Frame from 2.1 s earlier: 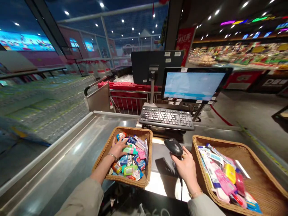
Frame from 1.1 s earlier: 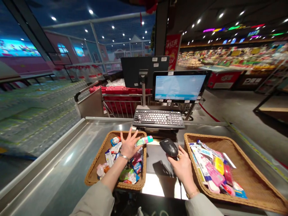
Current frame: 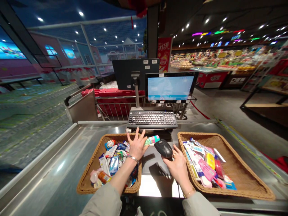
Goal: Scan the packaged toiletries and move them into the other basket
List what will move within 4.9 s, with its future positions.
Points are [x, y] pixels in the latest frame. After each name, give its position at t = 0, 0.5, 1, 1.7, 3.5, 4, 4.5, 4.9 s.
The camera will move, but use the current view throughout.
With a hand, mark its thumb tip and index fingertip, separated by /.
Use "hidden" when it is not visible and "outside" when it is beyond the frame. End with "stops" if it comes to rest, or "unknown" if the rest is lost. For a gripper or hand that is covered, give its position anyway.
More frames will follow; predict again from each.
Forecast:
black handheld barcode scanner: [164, 148] [163, 150] [164, 150] [177, 151] hidden [237, 161] [217, 154] [203, 149]
green tube with teal cap: [152, 140] [152, 140] [152, 141] [160, 141] [196, 153] [199, 155] stops
left hand: [149, 144]/[148, 138] [149, 144]/[149, 139] [149, 145]/[149, 139] [157, 145]/[156, 139] [192, 153]/[196, 147] [195, 148]/[200, 147] [191, 146]/[192, 140] [178, 147]/[177, 137]
right hand: [165, 157]/[164, 153] [164, 158]/[164, 155] [165, 159]/[164, 156] [176, 160]/[176, 155] unknown

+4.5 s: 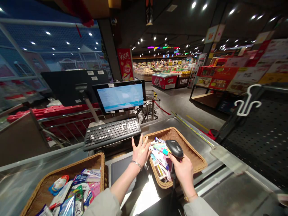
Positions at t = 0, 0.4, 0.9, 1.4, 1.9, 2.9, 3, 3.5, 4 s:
black handheld barcode scanner: [169, 149] [159, 149] [140, 153] [125, 160] [119, 166] [118, 167] [117, 167] [110, 171] [113, 170]
small flat pink packet: hidden hidden hidden [74, 202] [74, 202] [74, 202] [74, 202] [74, 202] [65, 211]
left hand: [152, 149]/[152, 143] [139, 155]/[137, 145] [121, 165]/[117, 154] [92, 180]/[90, 169] [84, 195]/[83, 184] [92, 189]/[94, 191] [90, 192]/[92, 192] [77, 204]/[79, 206] [79, 212]/[83, 192]

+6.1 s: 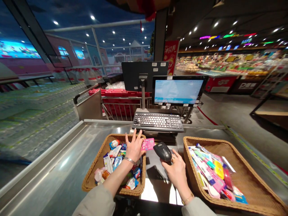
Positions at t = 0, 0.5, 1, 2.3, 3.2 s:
black handheld barcode scanner: [163, 152] [164, 153] [164, 153] [177, 155] [195, 159]
small flat pink packet: [148, 144] [150, 144] [150, 144] [163, 146] [181, 147]
left hand: [146, 149]/[145, 140] [147, 149]/[146, 140] [148, 150]/[147, 140] [157, 150]/[157, 140] [172, 152]/[172, 140]
right hand: [163, 161]/[163, 157] [165, 162]/[164, 158] [165, 162]/[164, 158] [177, 164]/[177, 161] [194, 168]/[194, 164]

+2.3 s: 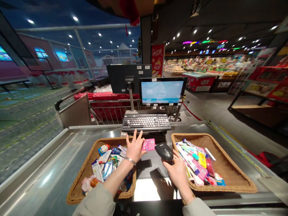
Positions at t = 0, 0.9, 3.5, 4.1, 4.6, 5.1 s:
black handheld barcode scanner: [164, 152] [180, 153] [221, 162] [210, 156] [177, 150] [160, 150]
small flat pink packet: [148, 145] [163, 144] [198, 149] [190, 149] stops
left hand: [146, 150]/[146, 140] [160, 150]/[159, 139] [193, 152]/[195, 142] [179, 151]/[177, 139] [149, 155]/[148, 143] [122, 162]/[122, 151]
right hand: [164, 160]/[165, 157] [179, 162]/[179, 158] [217, 166]/[218, 166] [206, 160]/[207, 160] [175, 155]/[176, 154] [158, 156]/[160, 154]

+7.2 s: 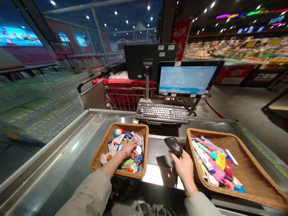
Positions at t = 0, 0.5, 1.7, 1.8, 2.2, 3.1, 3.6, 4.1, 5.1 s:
blue and red packet: [138, 158] [138, 159] [145, 135] [147, 135] [154, 133] [158, 133] [158, 133] [158, 133] [161, 133]
left hand: [135, 159]/[135, 151] [133, 159]/[133, 155] [139, 137]/[140, 134] [142, 137]/[142, 134] [149, 135]/[149, 132] [153, 134]/[153, 131] [153, 135]/[154, 131] [152, 134]/[154, 131] [156, 134]/[157, 130]

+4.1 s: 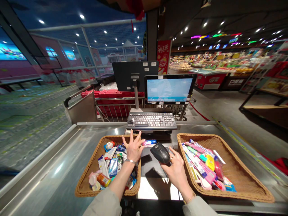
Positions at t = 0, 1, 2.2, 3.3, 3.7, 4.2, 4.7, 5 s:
black handheld barcode scanner: [161, 154] [165, 152] [193, 157] [226, 165] [240, 170] [254, 177] [245, 172] [221, 158]
blue and red packet: [149, 142] [152, 142] [176, 145] [202, 153] [210, 159] [223, 169] [220, 177] hidden
left hand: [144, 144]/[145, 141] [148, 144]/[148, 140] [170, 144]/[171, 141] [192, 151]/[194, 148] [201, 157]/[204, 155] [216, 169]/[214, 165] [205, 160]/[202, 150] [190, 157]/[186, 145]
right hand: [162, 162]/[160, 159] [166, 162]/[165, 157] [190, 165]/[192, 159] [222, 170]/[223, 168] [234, 174]/[236, 173] [248, 180]/[247, 181] [238, 174]/[239, 176] [215, 161]/[216, 164]

